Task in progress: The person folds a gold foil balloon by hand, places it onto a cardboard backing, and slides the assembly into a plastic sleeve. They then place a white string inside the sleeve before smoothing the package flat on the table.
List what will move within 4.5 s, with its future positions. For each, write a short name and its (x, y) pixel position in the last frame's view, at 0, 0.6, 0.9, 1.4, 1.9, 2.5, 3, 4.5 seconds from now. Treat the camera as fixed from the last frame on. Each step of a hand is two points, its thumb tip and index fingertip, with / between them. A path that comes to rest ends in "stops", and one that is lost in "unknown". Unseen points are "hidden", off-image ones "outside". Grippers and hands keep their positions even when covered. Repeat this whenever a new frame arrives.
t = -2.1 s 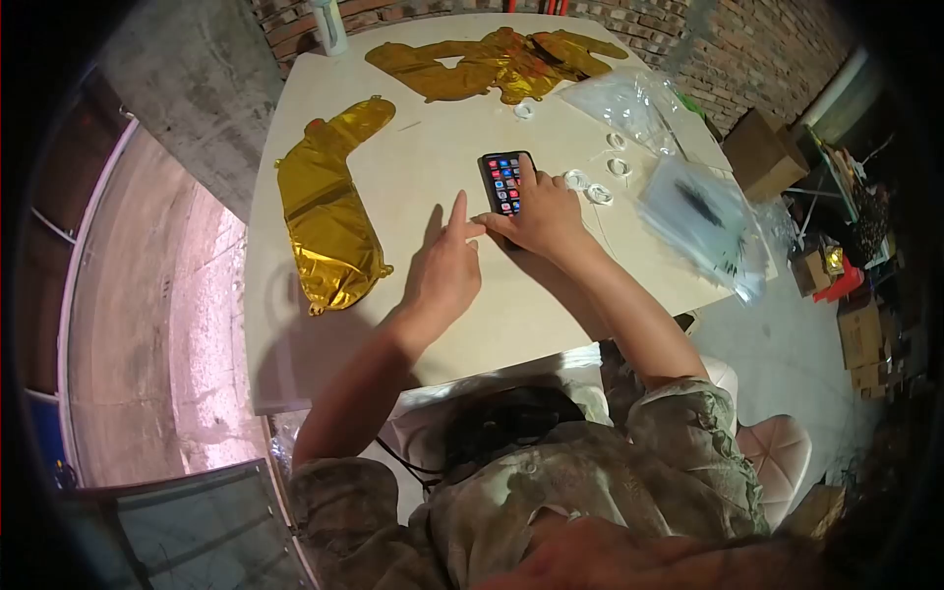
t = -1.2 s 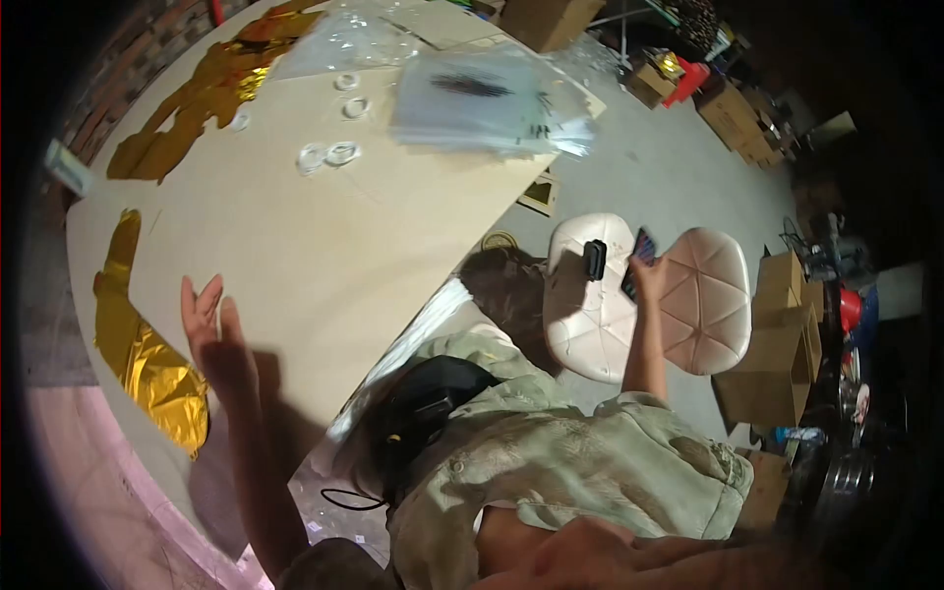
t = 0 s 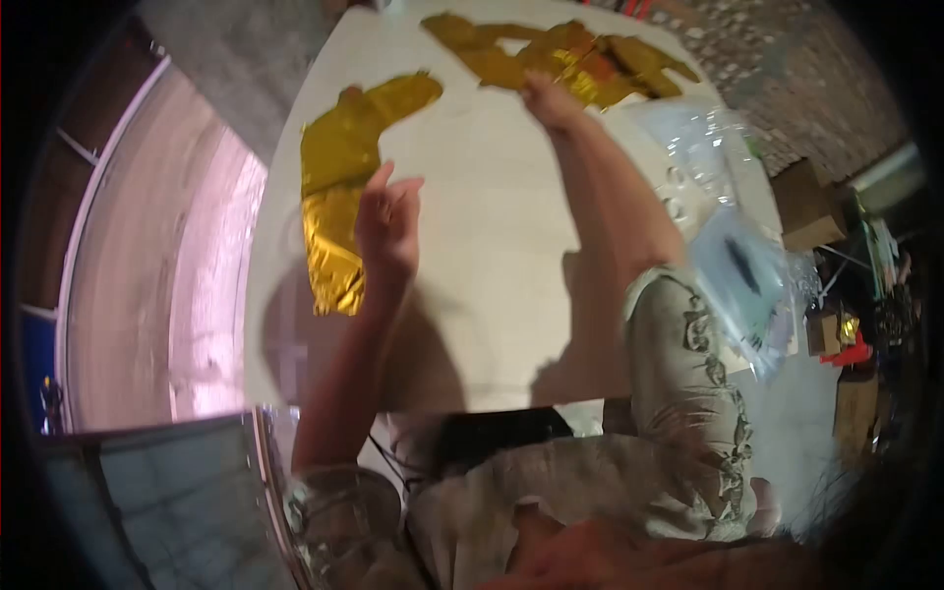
gold foil letter A balloon: (494, 59) (505, 110) (512, 116) (500, 86) (493, 86) (485, 71) (507, 70) (764, 93)
left hand: (411, 196)/(396, 168) (425, 197)/(410, 175) (415, 205)/(403, 180) (416, 208)/(403, 180) (476, 223)/(478, 198) (492, 136)/(489, 125) (505, 114)/(494, 97) (758, 223)/(727, 7)
right hand: (521, 90)/(522, 75) (542, 114)/(550, 120) (532, 107)/(538, 112) (523, 103)/(528, 97) (513, 96)/(512, 89) (506, 106)/(511, 105) (538, 18)/(539, 15) unknown

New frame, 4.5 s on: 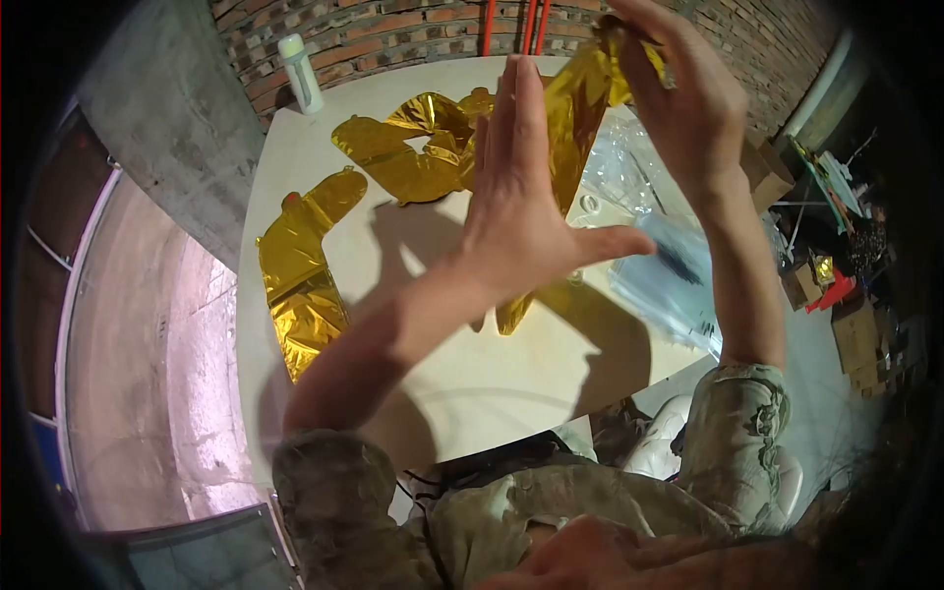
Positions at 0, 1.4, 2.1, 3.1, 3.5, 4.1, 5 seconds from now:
gold foil letter A balloon: (572, 133) (442, 349) (476, 331) (490, 308) stops
wide gold foil letter balloon: (508, 142) (508, 142) (508, 142) (526, 123) (515, 131) (523, 143) (797, 171)
left hand: (626, 238)/(525, 65) (388, 379)/(402, 362) (455, 389)/(458, 334) (494, 232)/(493, 210) (534, 172)/(521, 145) (533, 178)/(516, 168) (536, 145)/(518, 138)
right hand: (642, 26)/(681, 6) (529, 267)/(529, 240) (553, 216)/(548, 202) (537, 123)/(544, 117) (534, 133)/(529, 134) (541, 132)/(538, 130) (830, 183)/(841, 191)

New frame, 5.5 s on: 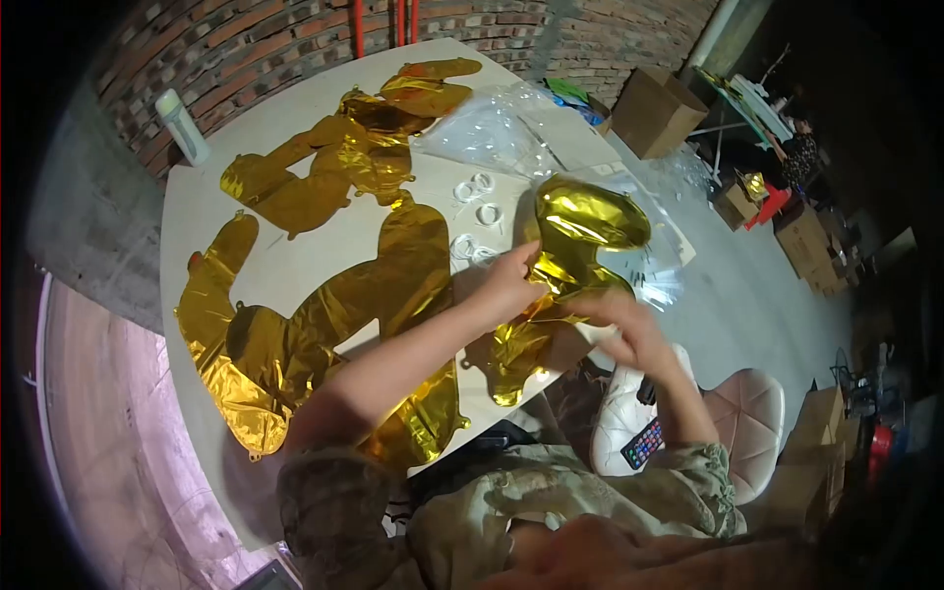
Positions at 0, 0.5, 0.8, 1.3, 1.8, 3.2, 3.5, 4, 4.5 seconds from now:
wide gold foil letter balloon: (565, 273) (588, 316) (546, 308) (374, 321) (354, 328) stops
gold foil letter L balloon: (211, 324) (211, 324) (211, 324) (211, 324) (211, 324) (224, 348) stops
left hand: (551, 284)/(542, 250) (552, 334)/(566, 273) (496, 378)/(467, 388) (372, 399)/(342, 380) (345, 432)/(318, 404) (242, 435)/(242, 427) (222, 431)/(207, 422) (242, 437)/(237, 436) (240, 436)/(236, 435)
right hand: (583, 345)/(570, 299) (583, 255)/(586, 250) (584, 189)/(563, 182) (297, 224)/(285, 198) (387, 411)/(365, 358) (270, 427)/(258, 417) (249, 411)/(264, 405) (241, 394)/(247, 392) (251, 395)/(238, 402)

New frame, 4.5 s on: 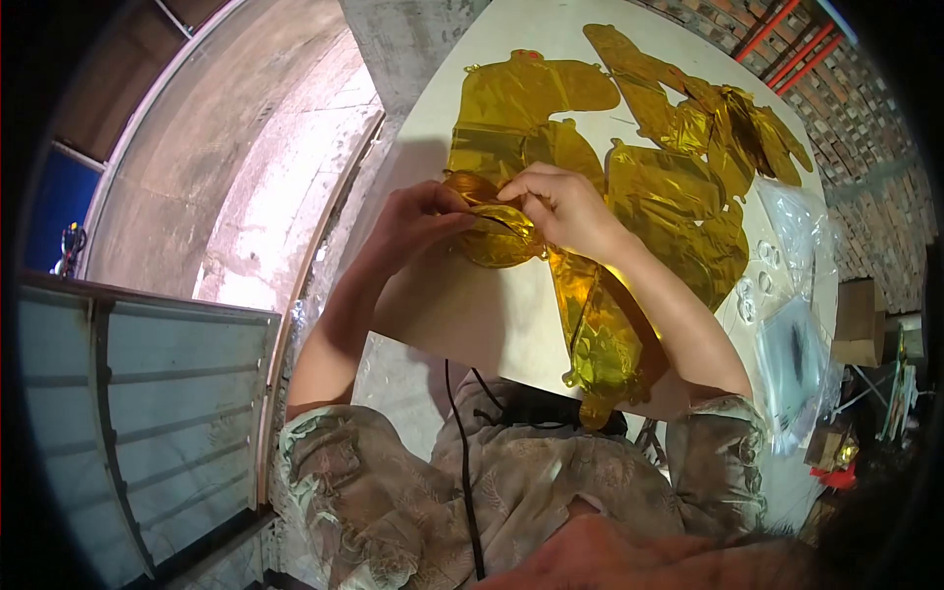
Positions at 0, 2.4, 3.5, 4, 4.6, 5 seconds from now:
gold foil letter L balloon: (490, 140) (760, 79) (662, 251) (653, 243) (663, 238) (671, 245)
left hand: (468, 220)/(461, 214) (648, 96)/(632, 63) (633, 144)/(648, 138) (644, 153)/(626, 164) (674, 155)/(637, 166) (679, 179)/(648, 183)

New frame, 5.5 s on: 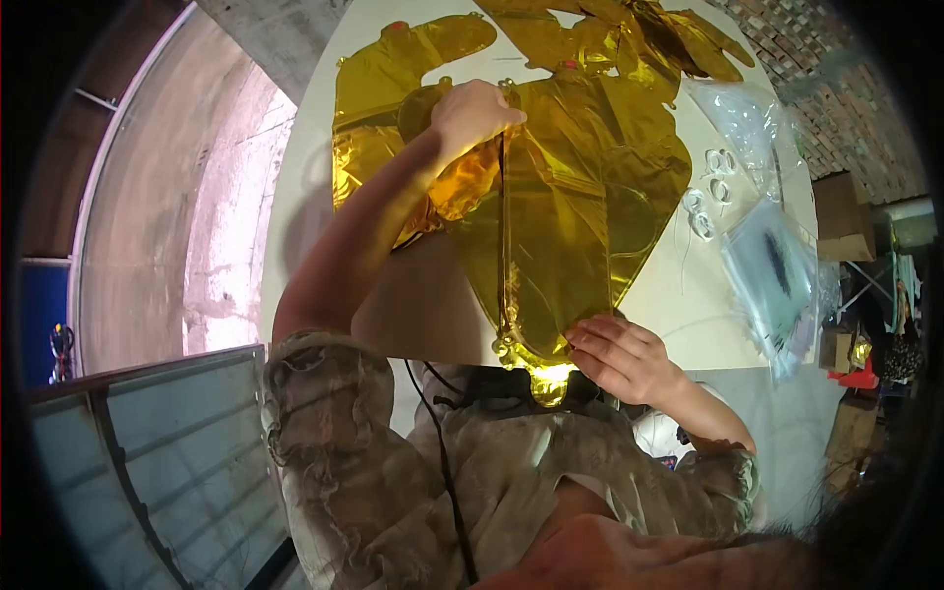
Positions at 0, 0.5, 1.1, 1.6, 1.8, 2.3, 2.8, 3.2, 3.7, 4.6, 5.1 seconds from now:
gold foil letter A balloon: (472, 214) (472, 214) (472, 214) (472, 214) (472, 214) (472, 214) (472, 214) (472, 214) (470, 198) (522, 203) (540, 222)
gold foil letter L balloon: (556, 199) (554, 202) (555, 200) (561, 195) (566, 196) (565, 200) (561, 196) (561, 196) (561, 198) (584, 204) (584, 204)
left hand: (522, 121)/(498, 125) (503, 132)/(486, 122) (496, 200)/(495, 159) (506, 161)/(503, 139) (507, 155)/(510, 134) (507, 146)/(514, 119) (490, 160)/(499, 129) (487, 264)/(503, 236) (436, 165)/(405, 163) (505, 127)/(516, 107) (519, 244)/(541, 199)
right hand: (582, 358)/(582, 353) (565, 385)/(557, 343) (555, 376)/(539, 322) (563, 364)/(551, 317) (558, 362)/(549, 316) (556, 363)/(547, 317) (537, 373)/(512, 324) (552, 357)/(542, 309) (548, 364)/(534, 321) (545, 367)/(531, 330) (549, 369)/(534, 333)

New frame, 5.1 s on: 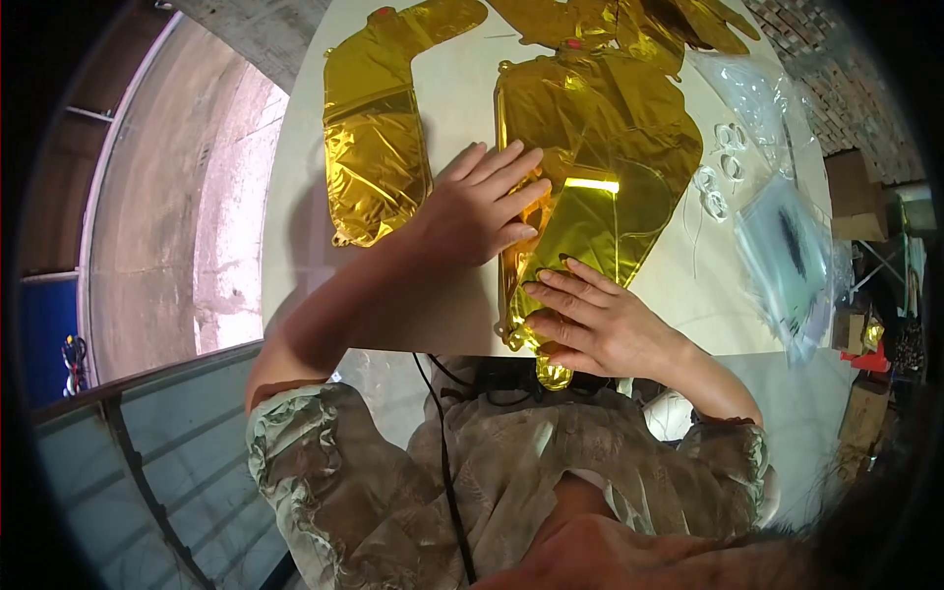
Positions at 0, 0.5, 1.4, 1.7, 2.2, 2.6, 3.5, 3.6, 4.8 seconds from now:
gold foil letter A balloon: (538, 206) (536, 198) (551, 189) (556, 187) (558, 198) (564, 198) (554, 203) (554, 204) (552, 228)
wide gold foil letter balloon: (645, 206) (645, 206) (645, 206) (645, 206) (645, 206) (645, 206) (641, 191) (644, 191) (599, 226)
gold foil letter L balloon: (590, 184) (590, 184) (594, 186) (599, 185) (602, 185) (602, 184) (604, 188) (606, 189) (584, 220)
left hand: (520, 229)/(541, 180) (536, 261)/(555, 204) (540, 210)/(554, 158) (556, 207)/(571, 155) (561, 191)/(572, 136) (571, 170)/(581, 124) (584, 184)/(590, 134) (584, 185)/(592, 136) (573, 187)/(574, 154)
right hand: (555, 359)/(538, 322) (549, 369)/(532, 328) (522, 375)/(506, 326) (521, 373)/(508, 326) (537, 370)/(517, 313) (539, 366)/(522, 311) (669, 119)/(684, 124) (671, 115)/(686, 125) (613, 183)/(629, 135)

